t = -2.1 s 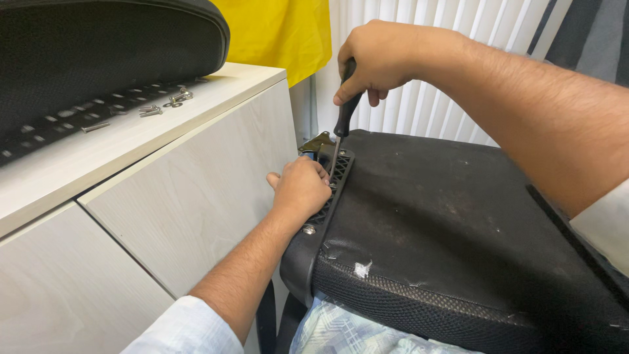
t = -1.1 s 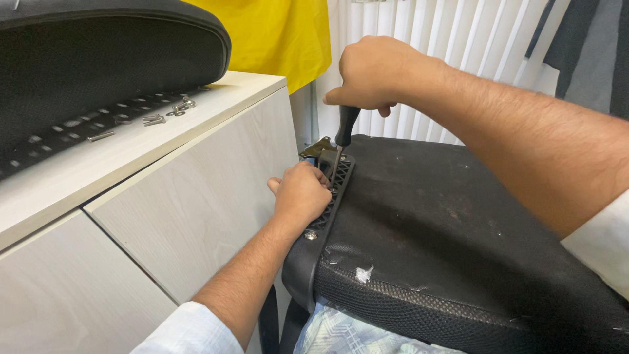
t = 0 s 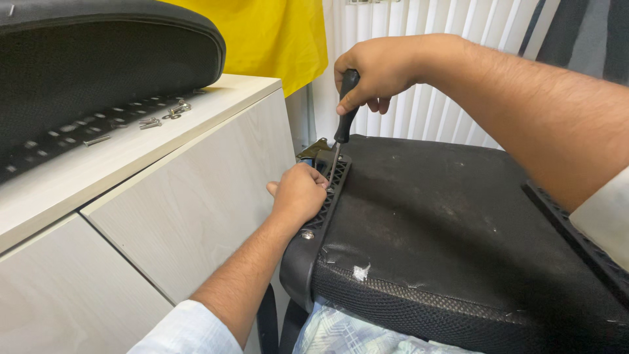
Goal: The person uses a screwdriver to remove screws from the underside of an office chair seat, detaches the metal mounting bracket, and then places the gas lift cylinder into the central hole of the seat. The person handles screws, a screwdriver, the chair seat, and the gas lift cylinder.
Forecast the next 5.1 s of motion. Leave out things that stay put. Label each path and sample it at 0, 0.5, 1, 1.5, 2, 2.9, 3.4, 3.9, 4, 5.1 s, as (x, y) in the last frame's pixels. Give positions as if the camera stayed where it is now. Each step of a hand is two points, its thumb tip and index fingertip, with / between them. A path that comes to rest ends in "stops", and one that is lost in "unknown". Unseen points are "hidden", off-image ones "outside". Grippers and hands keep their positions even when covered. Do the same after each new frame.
left hand: (323, 184)/(325, 192) (321, 186)/(326, 190) (321, 187)/(327, 190) (325, 185)/(329, 187) (319, 188)/(323, 192) (337, 169)/(332, 163) (335, 173)/(330, 176) (338, 173)/(334, 165) stops
right hand: (342, 111)/(350, 97) (342, 111)/(348, 94) (351, 108)/(343, 92) (356, 108)/(346, 92) (355, 108)/(348, 95) (339, 102)/(331, 74) (328, 95)/(359, 92) (333, 111)/(329, 93) (334, 108)/(327, 90) (325, 109)/(352, 101)

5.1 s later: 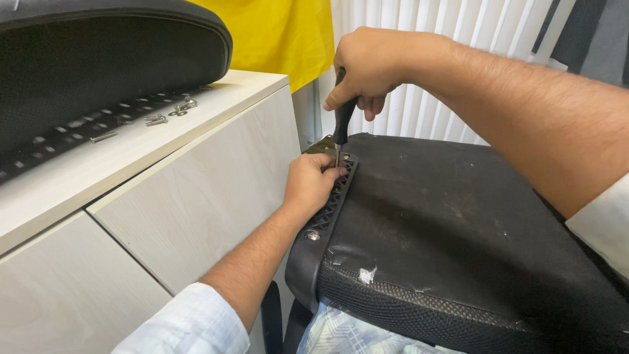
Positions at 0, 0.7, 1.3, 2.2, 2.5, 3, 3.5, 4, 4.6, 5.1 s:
left hand: (343, 169)/(342, 165) (340, 171)/(342, 168) (328, 172)/(328, 158) (331, 182)/(341, 194) (348, 137)/(349, 132) (354, 127)/(342, 140) (357, 126)/(341, 139) (359, 126)/(339, 137) (354, 136)/(335, 140) (353, 139)/(333, 142)
right hand: (332, 107)/(359, 99) (325, 107)/(331, 83) (334, 88)/(339, 74) (343, 91)/(337, 71) (332, 105)/(329, 79) (326, 96)/(326, 75) (327, 88)/(331, 65) (324, 85)/(320, 77) (317, 91)/(333, 74) (326, 98)/(337, 79)

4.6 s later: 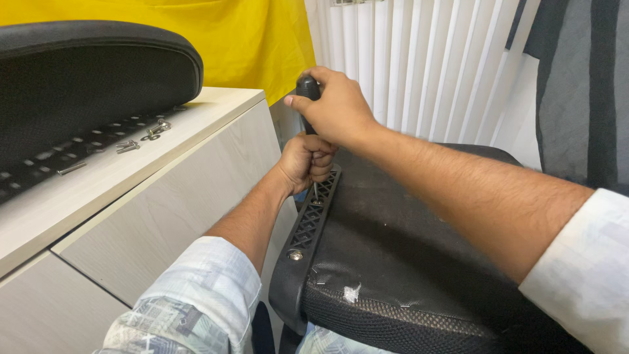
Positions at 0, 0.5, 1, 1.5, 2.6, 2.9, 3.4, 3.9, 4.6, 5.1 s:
black-handled screwdriver: (311, 130) (313, 131) (309, 128) (315, 131) (309, 160) (304, 160) (291, 162) (280, 162) stops
left hand: (331, 144)/(312, 150) (330, 147)/(311, 152) (331, 141)/(317, 154) (332, 152)/(311, 156) (281, 245)/(296, 246) (284, 243)/(297, 244) (284, 242)/(297, 238) (289, 237)/(296, 233) (288, 175)/(293, 170) (293, 174)/(292, 180)
right hand: (289, 101)/(305, 83) (299, 108)/(309, 88) (290, 102)/(295, 83) (298, 97)/(303, 88) (302, 118)/(301, 90) (301, 117)/(290, 77) (292, 123)/(264, 84) (275, 116)/(244, 90) (263, 94)/(257, 93) (270, 75)/(251, 96)

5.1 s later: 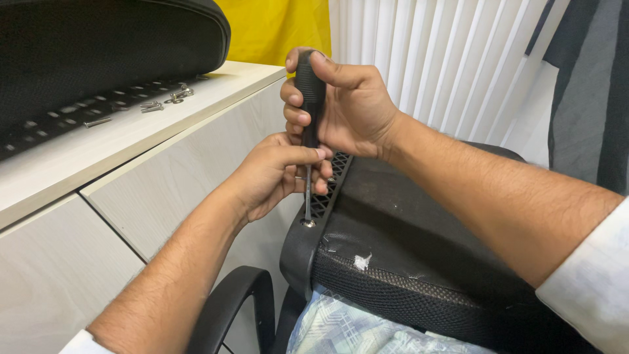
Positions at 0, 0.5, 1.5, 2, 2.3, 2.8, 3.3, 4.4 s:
black-handled screwdriver: (311, 132) (293, 133) (311, 139) (316, 137) (302, 134) (308, 142) (309, 136) (305, 136)
left hand: (320, 150)/(319, 156) (312, 155)/(296, 164) (338, 158)/(311, 167) (342, 142)/(330, 150) (328, 152)/(309, 158) (327, 162)/(304, 167) (331, 155)/(313, 165) (333, 154)/(316, 165)
right hand: (315, 50)/(293, 70) (271, 76)/(251, 67) (279, 83)/(282, 84) (304, 87)/(301, 78) (267, 95)/(262, 71) (278, 71)/(291, 88) (274, 71)/(289, 83) (267, 62)/(280, 87)

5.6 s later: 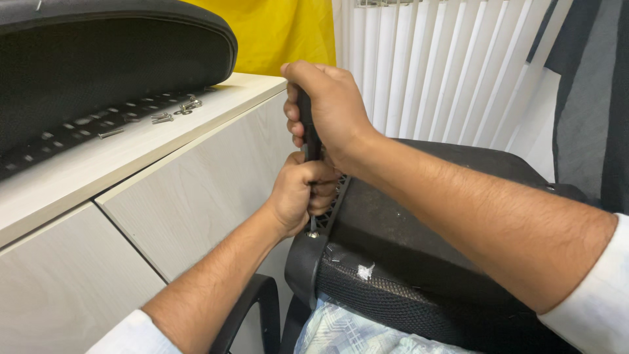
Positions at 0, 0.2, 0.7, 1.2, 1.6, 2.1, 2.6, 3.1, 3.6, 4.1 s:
left hand: (332, 172)/(319, 178) (325, 175)/(309, 183) (351, 171)/(338, 178) (307, 219)/(305, 195) (311, 225)/(307, 214) (316, 167)/(326, 158) (343, 147)/(331, 159) (338, 160)/(317, 167) (342, 172)/(332, 173) (338, 168)/(320, 174)
right hand: (289, 69)/(297, 95) (289, 72)/(287, 101) (311, 71)/(316, 100) (277, 77)/(277, 93) (305, 144)/(296, 112) (286, 143)/(295, 110) (277, 90)/(263, 76) (280, 85)/(270, 80) (308, 62)/(300, 96) (282, 69)/(299, 103)

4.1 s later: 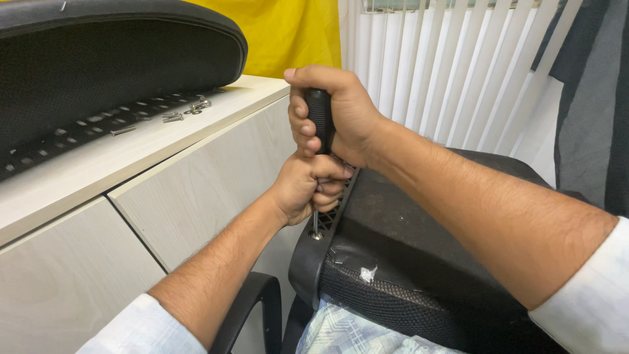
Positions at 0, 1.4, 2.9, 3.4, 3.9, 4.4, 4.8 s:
left hand: (342, 170)/(325, 176) (346, 154)/(333, 165) (347, 168)/(322, 171) (339, 164)/(327, 175) (339, 176)/(331, 175) (337, 180)/(327, 187) (334, 176)/(333, 169)

